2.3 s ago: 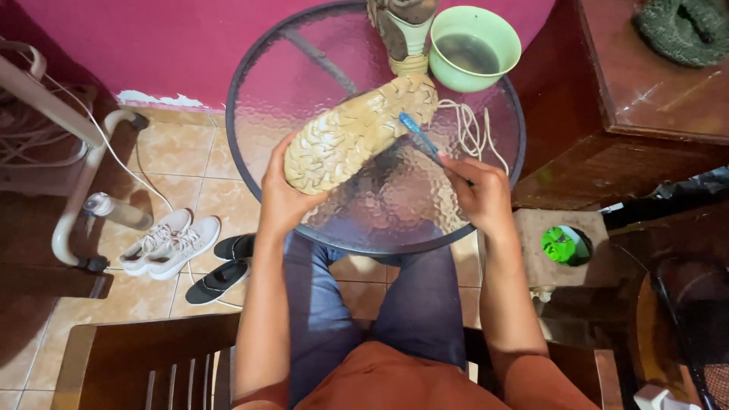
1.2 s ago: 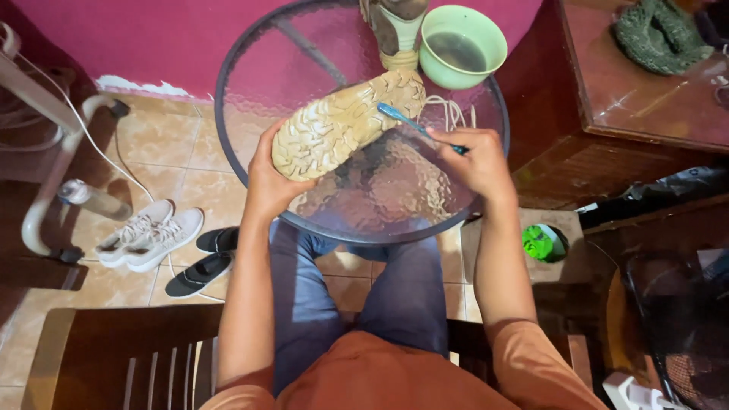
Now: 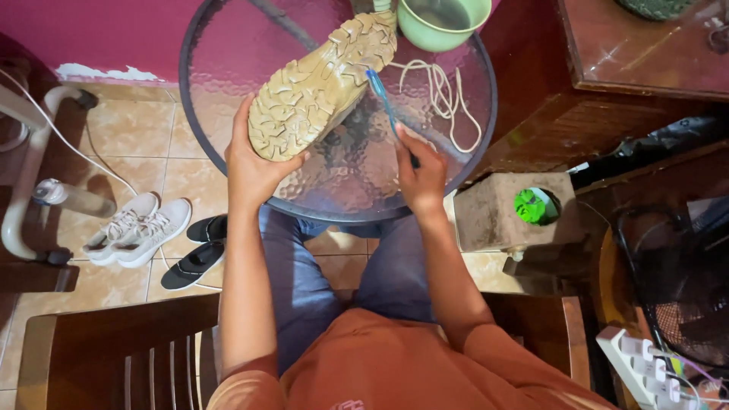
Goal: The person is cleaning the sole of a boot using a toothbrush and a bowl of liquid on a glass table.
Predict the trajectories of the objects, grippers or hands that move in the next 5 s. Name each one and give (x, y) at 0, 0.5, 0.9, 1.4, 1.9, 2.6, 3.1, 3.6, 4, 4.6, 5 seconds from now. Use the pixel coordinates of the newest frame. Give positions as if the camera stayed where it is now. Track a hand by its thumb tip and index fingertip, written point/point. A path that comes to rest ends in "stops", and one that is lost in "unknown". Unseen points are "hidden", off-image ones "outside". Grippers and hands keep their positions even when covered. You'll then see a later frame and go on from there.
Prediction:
brown boot with tan sole: (320, 88) (322, 85) (325, 88) (323, 89) (324, 88) (325, 91) (325, 89) (328, 90) (330, 94) (337, 94) (339, 96)
blue toothbrush: (391, 114) (385, 106) (395, 106) (397, 87) (399, 77) (413, 96) (408, 91) (403, 83) (397, 84) (397, 55) (395, 54)
left hand: (307, 155)/(249, 92) (310, 155)/(256, 97) (309, 160)/(257, 99) (310, 158)/(257, 98) (311, 159)/(258, 98) (308, 159)/(262, 103) (312, 157)/(260, 96) (313, 159)/(263, 97) (313, 160)/(264, 99) (314, 160)/(271, 101) (315, 163)/(272, 98)
right hand: (397, 144)/(396, 131) (390, 139)/(389, 120) (408, 137)/(401, 124) (415, 109)/(407, 96) (404, 105)/(400, 88) (424, 121)/(421, 103) (416, 119)/(413, 104) (411, 110)/(406, 96) (408, 111)/(402, 102) (408, 88)/(404, 65) (403, 87)/(398, 71)

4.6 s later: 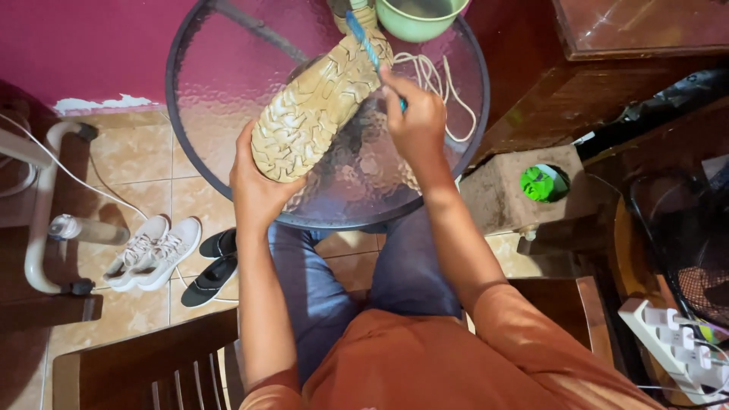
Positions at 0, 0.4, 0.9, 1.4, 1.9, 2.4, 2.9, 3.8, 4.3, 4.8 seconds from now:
brown boot with tan sole: (319, 105) (321, 106) (319, 111) (308, 113) (307, 116) (307, 116) (314, 107) (295, 107) (294, 118) (290, 109)
blue toothbrush: (374, 58) (372, 57) (405, 101) (386, 114) (385, 115) (381, 119) (403, 109) (384, 110) (379, 105) (368, 82)
left hand: (305, 174)/(254, 121) (306, 177)/(254, 118) (303, 181)/(253, 123) (278, 184)/(238, 123) (267, 264)/(247, 275) (301, 261)/(296, 246) (346, 171)/(294, 137) (235, 120)/(222, 73) (315, 147)/(280, 84) (311, 140)/(275, 74)
right hand: (390, 89)/(382, 67) (384, 88)/(378, 73) (415, 131)/(413, 113) (397, 143)/(395, 128) (395, 140)/(390, 126) (392, 141)/(388, 125) (411, 138)/(412, 118) (395, 139)/(394, 121) (392, 135)/(390, 119) (386, 116)/(378, 95)

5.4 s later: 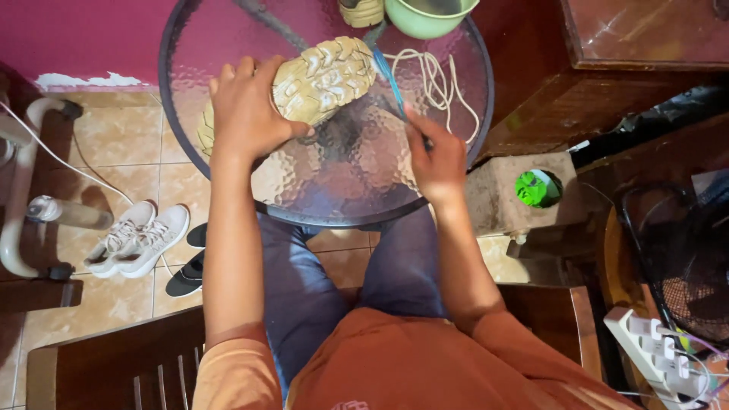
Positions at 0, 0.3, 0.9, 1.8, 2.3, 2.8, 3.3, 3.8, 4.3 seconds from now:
blue toothbrush: (398, 93) (394, 88) (387, 104) (392, 62) (390, 64) (424, 81) (404, 71) (402, 110) (389, 100)
left hand: (312, 132)/(282, 59) (312, 133)/(284, 58) (310, 135)/(293, 59) (307, 134)/(291, 53) (302, 132)/(290, 49) (305, 140)/(299, 58) stops
right hand: (409, 127)/(406, 108) (403, 118)/(404, 99) (401, 133)/(399, 115) (414, 77)/(404, 66) (408, 84)/(400, 67) (438, 93)/(433, 78) (419, 90)/(416, 73) (408, 141)/(411, 121) (391, 132)/(390, 114)

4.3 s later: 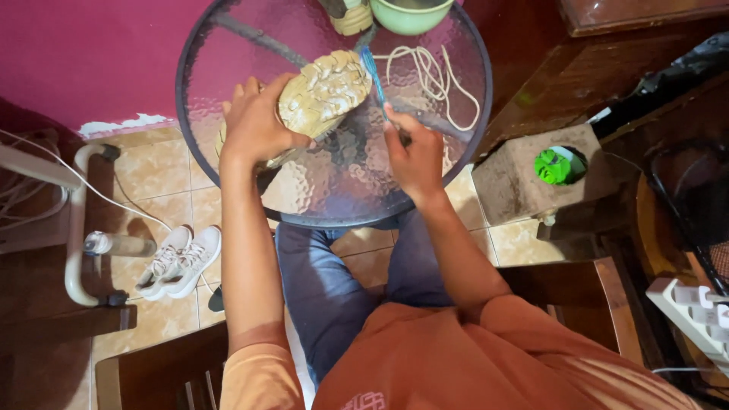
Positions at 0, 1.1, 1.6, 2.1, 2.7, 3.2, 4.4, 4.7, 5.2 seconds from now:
blue toothbrush: (382, 96) (381, 93) (375, 102) (382, 113) (377, 77) (385, 85) (373, 94) (383, 100) (385, 94)
right hand: (388, 126)/(385, 109) (394, 122)/(386, 102) (395, 134)/(383, 113) (395, 146)/(387, 128) (388, 109)/(382, 91) (399, 110)/(393, 98) (391, 126)/(382, 109) (400, 115)/(392, 105) (412, 110)/(400, 99)

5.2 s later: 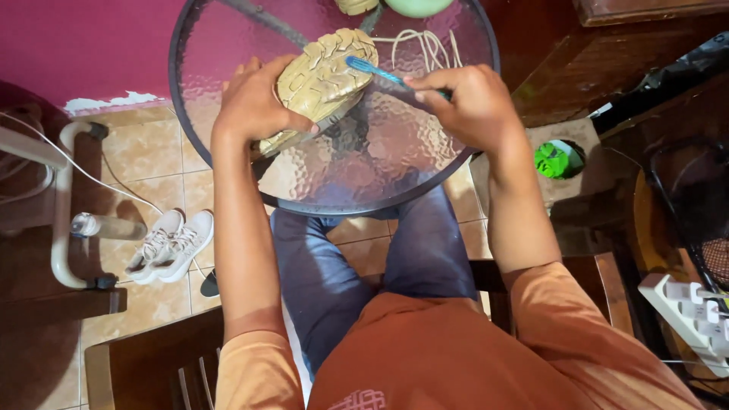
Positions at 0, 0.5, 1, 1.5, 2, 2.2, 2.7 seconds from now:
blue toothbrush: (394, 79) (402, 85) (389, 68) (385, 82) (379, 84) (375, 60) (378, 72)
left hand: (312, 134)/(297, 53) (312, 134)/(297, 53) (312, 130)/(294, 49) (312, 128)/(295, 48) (315, 126)/(296, 54) (313, 123)/(295, 52) (318, 120)/(299, 50)
right hand: (422, 96)/(409, 84) (423, 99)/(414, 91) (411, 93)/(400, 77) (403, 115)/(395, 94) (394, 116)/(386, 99) (386, 96)/(376, 75) (382, 112)/(379, 92)

